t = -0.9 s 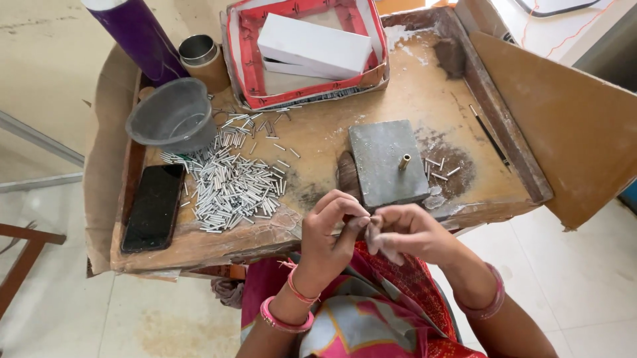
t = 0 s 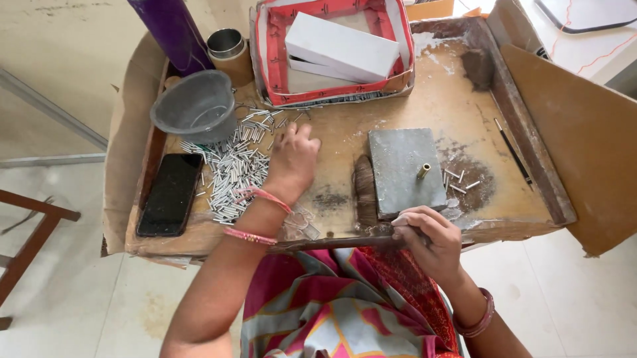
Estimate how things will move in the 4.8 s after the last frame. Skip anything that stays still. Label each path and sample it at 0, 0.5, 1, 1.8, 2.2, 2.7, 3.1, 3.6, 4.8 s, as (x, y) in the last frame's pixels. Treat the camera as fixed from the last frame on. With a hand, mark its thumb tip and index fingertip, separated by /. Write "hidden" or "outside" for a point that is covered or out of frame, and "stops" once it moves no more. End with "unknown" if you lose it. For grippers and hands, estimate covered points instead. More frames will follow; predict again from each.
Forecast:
small silver-white tube: hidden hidden hidden (413, 237) (415, 236) (421, 240) (422, 242) (423, 247) hidden
left hand: (310, 151)/(312, 149) (370, 220)/(383, 209) (400, 236)/(404, 230) (401, 242)/(391, 240) (401, 241)/(390, 240) (406, 243)/(397, 240) (406, 242)/(397, 243) (404, 243)/(396, 249) (362, 233)/(355, 181)
right hand: (402, 225)/(401, 219) (402, 222)/(400, 218) (412, 229)/(405, 226) (419, 241)/(418, 236) (415, 241)/(421, 236) (421, 245)/(418, 232) (417, 245)/(422, 238) (419, 247)/(423, 242) (378, 220)/(374, 204)

